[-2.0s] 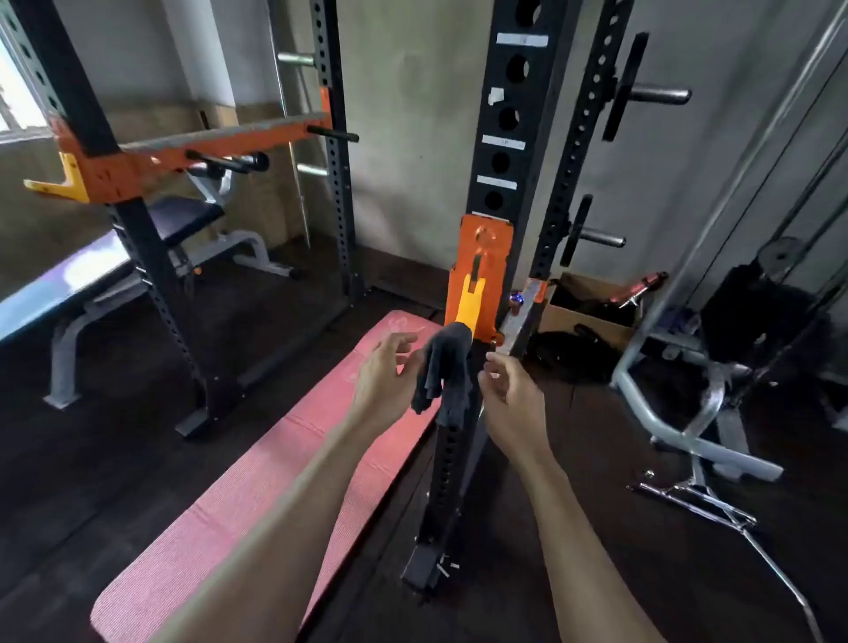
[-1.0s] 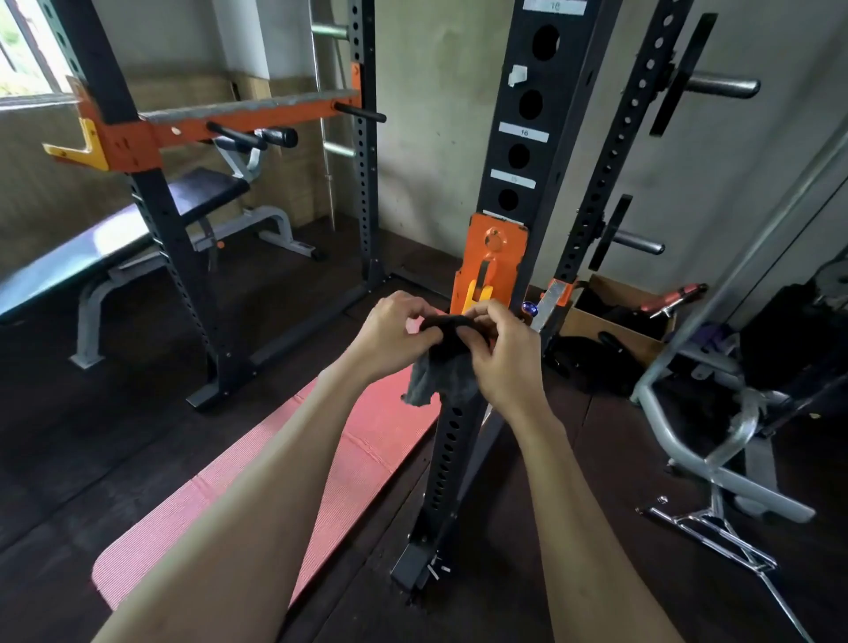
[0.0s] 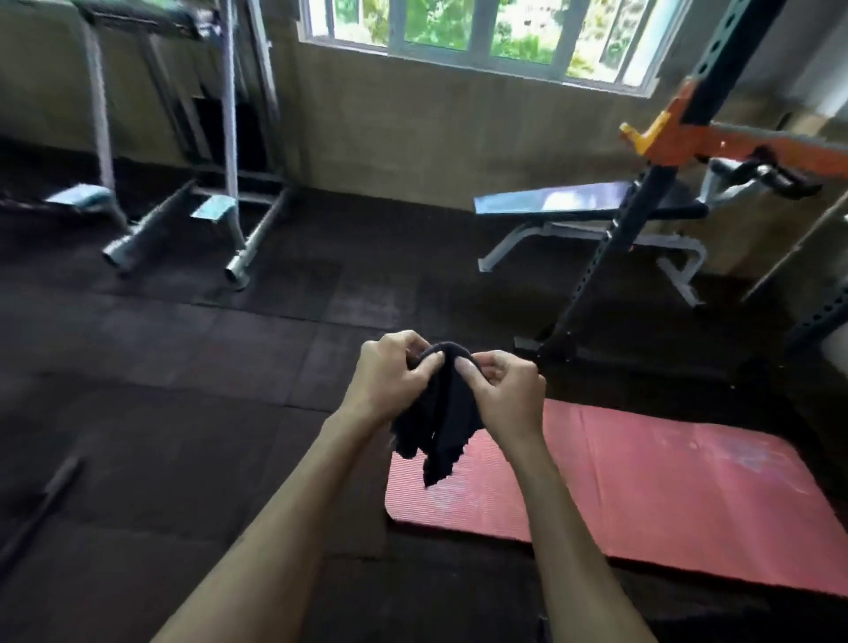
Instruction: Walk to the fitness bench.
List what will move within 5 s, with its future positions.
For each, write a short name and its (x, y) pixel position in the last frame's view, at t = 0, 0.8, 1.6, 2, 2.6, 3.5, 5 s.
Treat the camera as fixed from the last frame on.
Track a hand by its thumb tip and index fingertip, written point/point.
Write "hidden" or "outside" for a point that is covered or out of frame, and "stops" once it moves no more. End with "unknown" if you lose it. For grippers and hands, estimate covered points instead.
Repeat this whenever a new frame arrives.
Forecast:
dark gray towel: (439, 408) outside outside outside outside outside outside
left hand: (441, 353)/(433, 357) outside outside outside outside outside outside
right hand: (458, 360)/(462, 365) outside outside outside outside outside outside

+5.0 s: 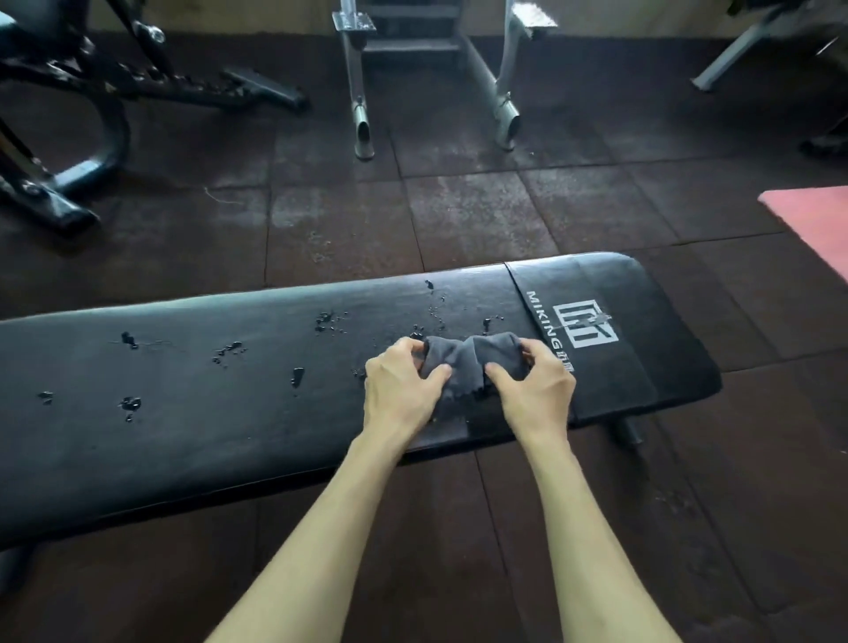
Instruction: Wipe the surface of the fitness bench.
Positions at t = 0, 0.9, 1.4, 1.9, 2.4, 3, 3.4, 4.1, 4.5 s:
dark gray towel: (468, 362) (485, 344) (473, 330) (464, 330) (444, 317) (447, 317) (430, 309) (470, 352) (454, 392)
left hand: (449, 367)/(428, 352) (398, 373)/(384, 336) (397, 373)/(384, 337) (393, 371)/(383, 337) (373, 343)/(357, 311) (372, 342)/(357, 308) (373, 343)/(358, 309) (367, 346)/(354, 317) (338, 407)/(327, 374)
right hand: (488, 368)/(506, 346) (442, 335)/(473, 313) (438, 325)/(460, 310) (427, 325)/(448, 317) (408, 313)/(441, 292) (434, 325)/(437, 297) (410, 312)/(416, 295) (458, 351)/(460, 332) (443, 399)/(443, 366)

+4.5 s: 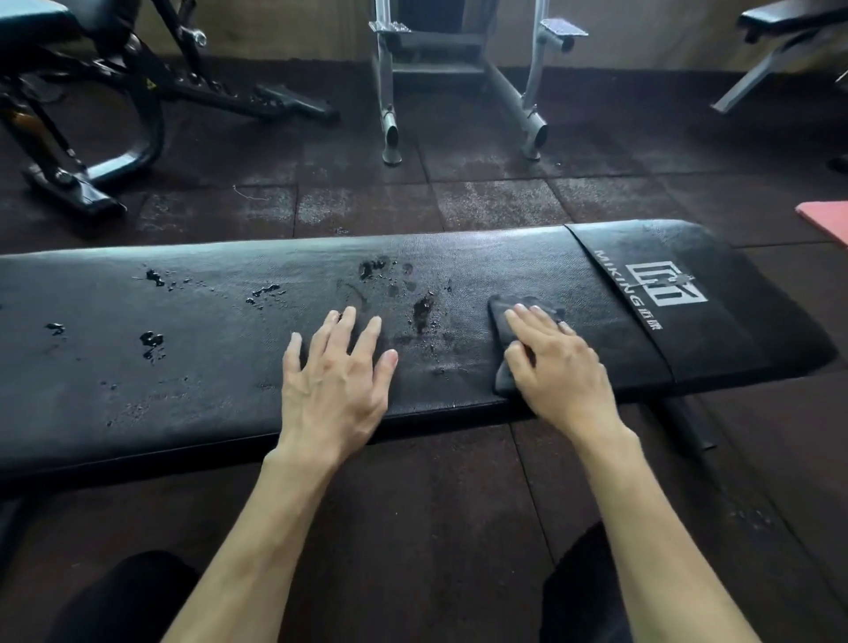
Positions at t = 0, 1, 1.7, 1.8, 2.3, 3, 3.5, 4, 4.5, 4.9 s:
dark gray towel: (525, 342) (553, 340) (521, 333) (490, 343) (427, 336) (455, 310) (430, 320) (412, 310) (401, 288) (409, 282)
left hand: (389, 350)/(373, 318) (386, 353)/(371, 318) (388, 353)/(372, 318) (387, 353)/(371, 317) (323, 352)/(307, 323) (305, 352)/(291, 323) (306, 351)/(292, 321) (306, 351)/(292, 322) (290, 327)/(274, 299) (290, 328)/(276, 302)
right hand: (515, 346)/(507, 316) (538, 343)/(535, 314) (502, 331)/(504, 307) (478, 348)/(469, 320) (418, 336)/(408, 307) (436, 312)/(438, 298) (405, 316)/(414, 295) (386, 303)/(396, 282) (379, 283)/(386, 280) (396, 284)/(396, 276)

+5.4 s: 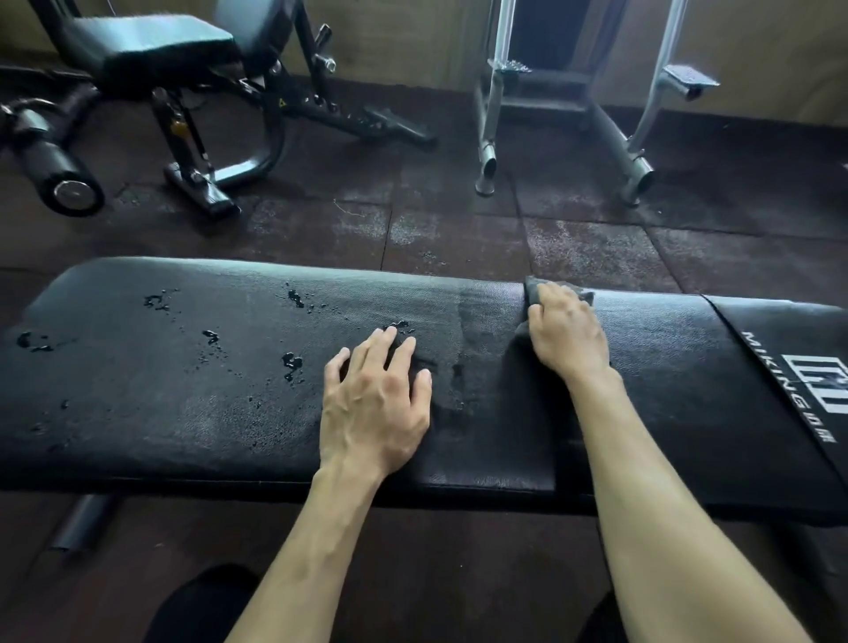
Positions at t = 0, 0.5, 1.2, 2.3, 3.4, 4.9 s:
dark gray towel: (555, 313) (521, 313) (435, 323) (411, 329) (425, 376) (365, 399)
left hand: (420, 373)/(405, 344) (422, 371)/(407, 341) (329, 362)/(316, 333) (328, 364)/(317, 341) (317, 387)/(313, 360) (258, 394)/(257, 365)
right hand: (540, 311)/(539, 316) (502, 307)/(503, 309) (417, 323)/(419, 317) (397, 329)/(399, 317) (397, 372)/(404, 346) (341, 413)/(351, 366)

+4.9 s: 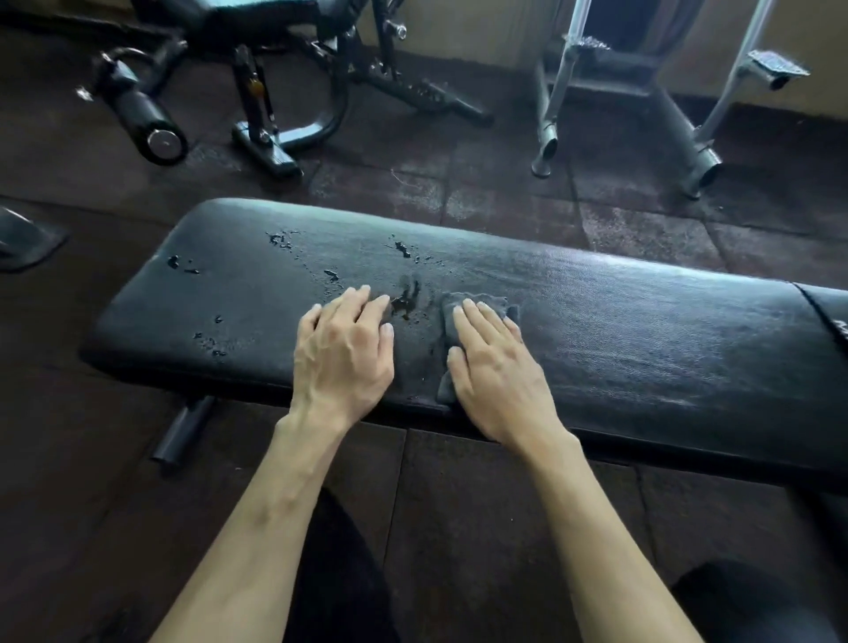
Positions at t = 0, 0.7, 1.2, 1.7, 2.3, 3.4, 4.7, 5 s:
dark gray towel: (477, 339) (461, 324) (449, 328) (429, 330) (429, 322) (380, 332) (342, 322) (388, 316)
left hand: (380, 327)/(375, 303) (339, 319)/(335, 300) (337, 318)/(332, 298) (337, 317)/(332, 297) (338, 317)/(333, 297) (284, 306)/(289, 287) stops
right hand: (459, 348)/(462, 310) (448, 323)/(448, 289) (433, 333)/(430, 302) (412, 338)/(412, 302) (403, 329)/(412, 302) (357, 328)/(371, 296) (319, 328)/(336, 297) (362, 312)/(382, 293)

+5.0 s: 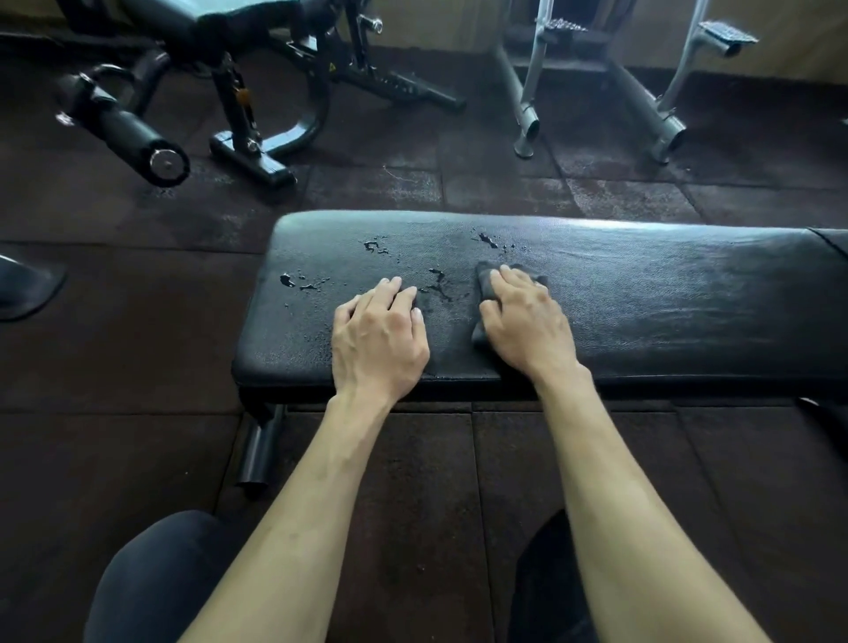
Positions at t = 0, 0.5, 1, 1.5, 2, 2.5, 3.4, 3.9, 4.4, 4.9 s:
dark gray towel: (507, 304) (510, 289) (516, 249) (499, 234) (517, 232) (481, 231) (486, 263) (449, 261) (425, 245) (393, 233)
left hand: (410, 310)/(405, 293) (401, 281)/(396, 264) (403, 276)/(396, 259) (402, 274)/(395, 260) (402, 273)/(394, 258) (404, 273)/(393, 257) (364, 276)/(360, 257) (313, 283)/(304, 268) stops
right hand: (489, 303)/(491, 283) (491, 290)/(494, 288) (504, 250)/(507, 253) (484, 232)/(486, 234) (509, 220)/(505, 228) (469, 222)/(466, 225) (471, 261)/(474, 261) (429, 255)/(435, 254) (399, 237)/(413, 236) (360, 228)/(381, 225)

